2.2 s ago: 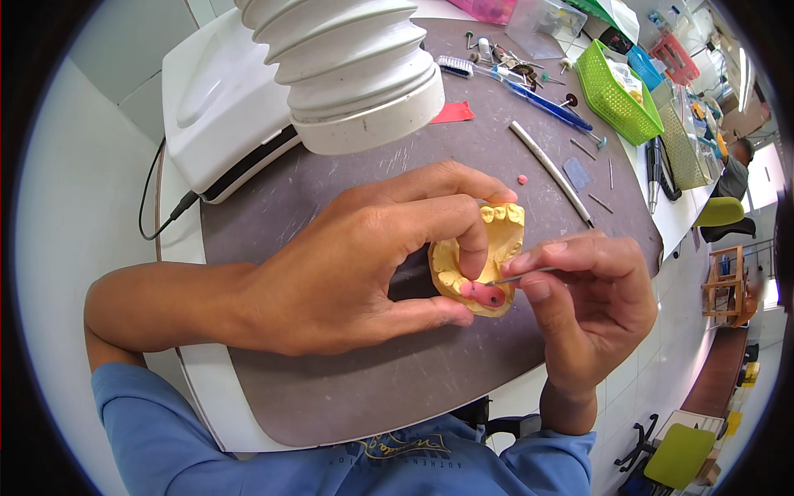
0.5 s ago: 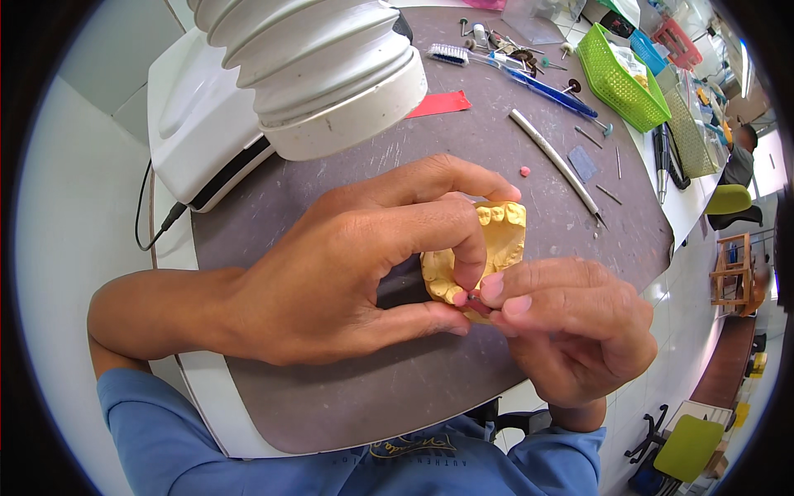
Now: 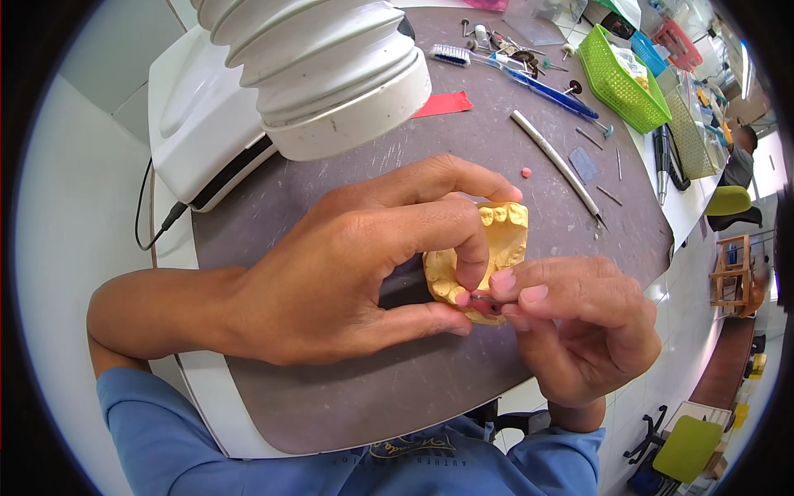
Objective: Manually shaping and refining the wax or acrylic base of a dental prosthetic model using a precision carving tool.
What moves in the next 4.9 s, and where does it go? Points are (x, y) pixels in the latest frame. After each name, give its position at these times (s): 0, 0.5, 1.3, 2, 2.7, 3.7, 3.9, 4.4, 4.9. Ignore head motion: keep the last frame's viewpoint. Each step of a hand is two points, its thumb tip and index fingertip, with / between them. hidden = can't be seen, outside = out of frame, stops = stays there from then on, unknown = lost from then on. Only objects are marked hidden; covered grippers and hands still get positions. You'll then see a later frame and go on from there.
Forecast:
yellow dental cast with pink wax: (479, 262) (479, 262) (485, 253) (445, 272) (454, 307) stops
silver scalpel: (558, 165) (558, 165) (558, 165) (682, 263) (524, 444) (525, 446) (513, 440) stops
thin metal rod: (499, 301) (499, 300) (540, 246) stops
left hand: (459, 334)/(456, 290) (458, 332)/(456, 290) (436, 298)/(466, 270) (424, 311)/(491, 205) (456, 321)/(484, 264) (447, 335)/(471, 257) (442, 342)/(466, 254) stops
right hand: (511, 298)/(526, 289) (513, 299)/(525, 290) (552, 244)/(558, 208) (638, 235)/(658, 218) (512, 382)/(531, 372) (509, 383)/(539, 377) (505, 381)/(532, 375) (497, 379)/(523, 372) (497, 380)/(523, 371)

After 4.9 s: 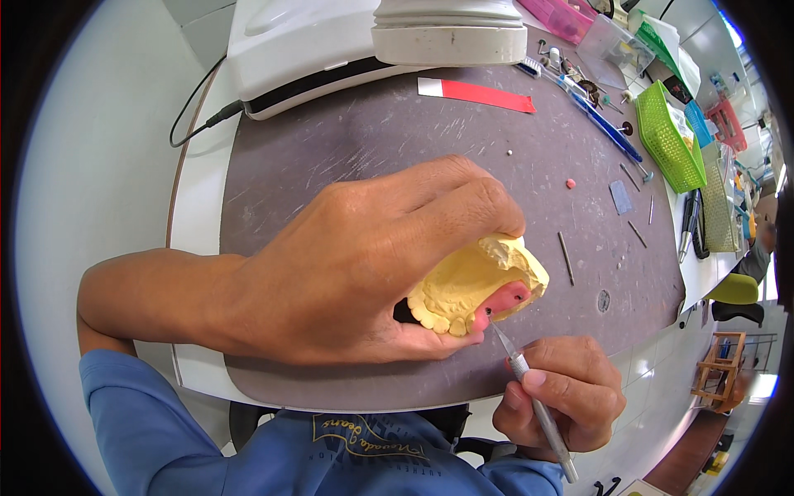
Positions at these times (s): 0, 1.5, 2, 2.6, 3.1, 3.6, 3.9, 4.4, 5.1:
silver scalpel: (540, 407) (541, 411) (535, 410) (535, 409) (534, 409) (530, 408) (533, 408) (588, 398) (572, 318)
left hand: (449, 324)/(506, 235) (454, 324)/(512, 240) (467, 308)/(522, 243) (464, 306)/(524, 239) (462, 306)/(520, 238) (459, 303)/(517, 237) (460, 304)/(518, 236) (454, 311)/(514, 213) (447, 329)/(514, 212)
right hand: (498, 377)/(530, 370) (501, 377)/(528, 372) (493, 372)/(522, 371) (494, 371)/(524, 370) (493, 371)/(521, 370) (492, 370)/(518, 370) (493, 369)/(519, 369) (540, 408)/(585, 363) (490, 319)/(517, 280)

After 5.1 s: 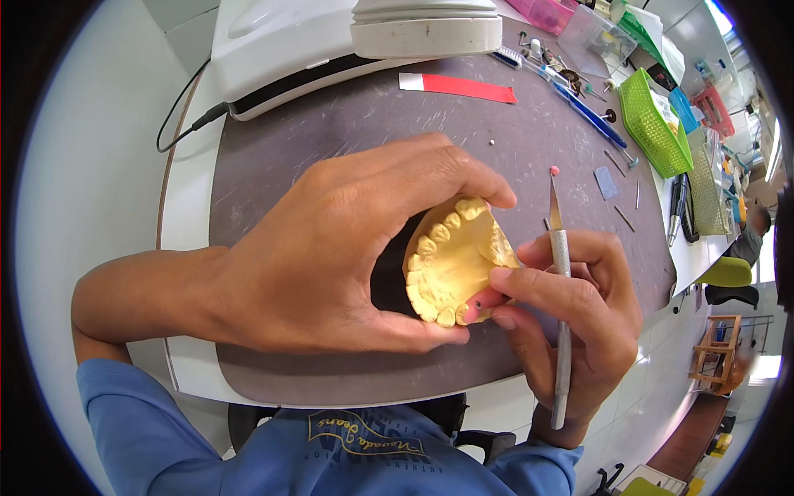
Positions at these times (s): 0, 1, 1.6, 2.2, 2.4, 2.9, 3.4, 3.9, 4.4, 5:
yellow dental cast with pink wax: (462, 262) (487, 242) (484, 232) (480, 237) (487, 237) (482, 239) (488, 241) (491, 239) (473, 248) (495, 276)
silver scalpel: (563, 304) (599, 326) (610, 349) (607, 340) (609, 341) (581, 317) (644, 345) (605, 332) (613, 355) (573, 387)
left hand: (439, 320)/(500, 200) (456, 314)/(486, 265) (444, 298)/(451, 244) (450, 302)/(458, 262) (453, 301)/(465, 261) (445, 304)/(462, 265) (447, 306)/(491, 260) (442, 298)/(496, 260) (454, 304)/(518, 180) (464, 305)/(556, 261)
right hand: (481, 308)/(507, 268) (547, 302)/(564, 265) (592, 320)/(632, 274) (565, 310)/(598, 285) (569, 312)/(600, 288) (516, 281)/(536, 251) (643, 358)/(613, 229) (565, 302)/(606, 254) (591, 337)/(614, 311) (539, 367)/(571, 349)

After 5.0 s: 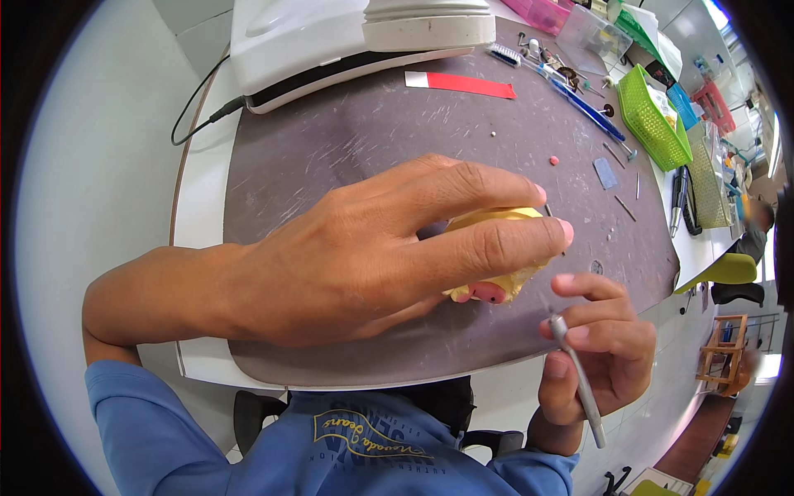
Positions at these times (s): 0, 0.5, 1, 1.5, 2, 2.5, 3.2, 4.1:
silver scalpel: (576, 366) (560, 367) (554, 370) (552, 371) (555, 365) (555, 359) (566, 358) (568, 332)
left hand: (466, 287)/(549, 234) (474, 306)/(556, 247) (477, 311)/(556, 250) (474, 307)/(556, 255) (472, 307)/(555, 257) (468, 307)/(550, 253) (473, 287)/(542, 255) (473, 294)/(550, 212)
right hand: (541, 346)/(572, 327) (525, 346)/(544, 331) (517, 348)/(539, 338) (520, 347)/(535, 340) (517, 346)/(532, 334) (512, 344)/(528, 331) (525, 354)/(541, 336) (522, 319)/(507, 286)

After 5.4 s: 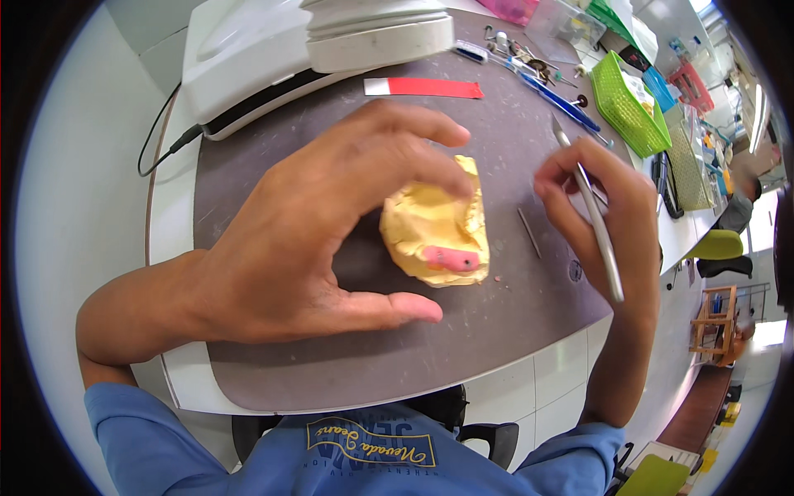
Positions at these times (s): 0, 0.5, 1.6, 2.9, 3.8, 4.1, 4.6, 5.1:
yellow dental cast with pink wax: (438, 223) (445, 224) (440, 236) (430, 258) (428, 266) stops
silver scalpel: (593, 211) (582, 230) (563, 276) (607, 346) (532, 372) (545, 345) (540, 343) (542, 338)
left hand: (419, 302)/(458, 190) (422, 288)/(433, 248) (443, 315)/(464, 144) (437, 324)/(501, 224) (417, 307)/(480, 242) (415, 298)/(481, 247) (409, 295)/(479, 250) (413, 300)/(485, 254)
right hand: (546, 188)/(551, 179) (533, 201)/(548, 193) (470, 288)/(524, 221) (607, 337)/(602, 270) (476, 344)/(513, 329) (488, 342)/(518, 320) (481, 341)/(504, 314) (485, 340)/(505, 309)

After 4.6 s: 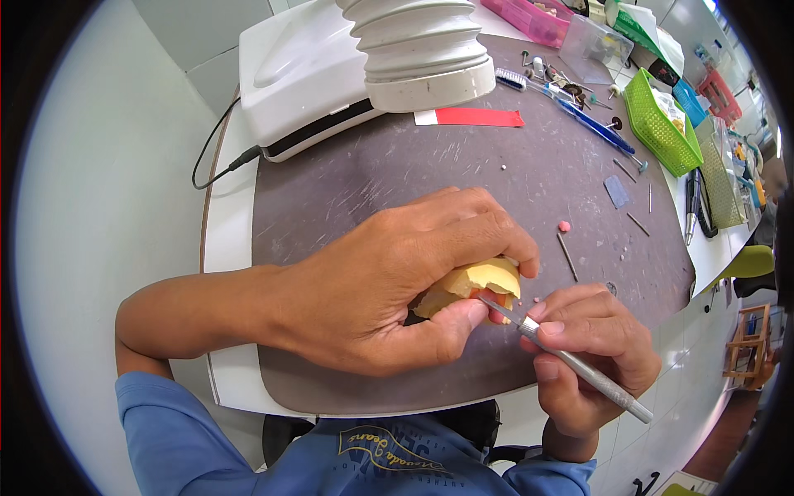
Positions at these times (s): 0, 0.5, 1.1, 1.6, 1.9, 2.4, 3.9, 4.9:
yellow dental cast with pink wax: (470, 288) (470, 290) (471, 288) (471, 283) (471, 281) (470, 281) (471, 282) (452, 225)
silver scalpel: (571, 360) (573, 355) (571, 362) (565, 366) (563, 368) (564, 364) (588, 367) (632, 311)
small pink wax scrap: hidden hidden hidden hidden hidden hidden (505, 294) (576, 230)
left hand: (452, 313)/(518, 271) (456, 318)/(523, 276) (457, 318)/(523, 274) (451, 313)/(514, 266) (454, 311)/(512, 267) (453, 310)/(512, 266) (457, 312)/(515, 267) (431, 238)/(459, 156)
right hand: (517, 357)/(539, 331) (520, 356)/(540, 326) (520, 357)/(545, 330) (516, 355)/(546, 329) (514, 353)/(543, 332) (517, 351)/(543, 330) (533, 364)/(564, 333) (605, 286)/(612, 264)

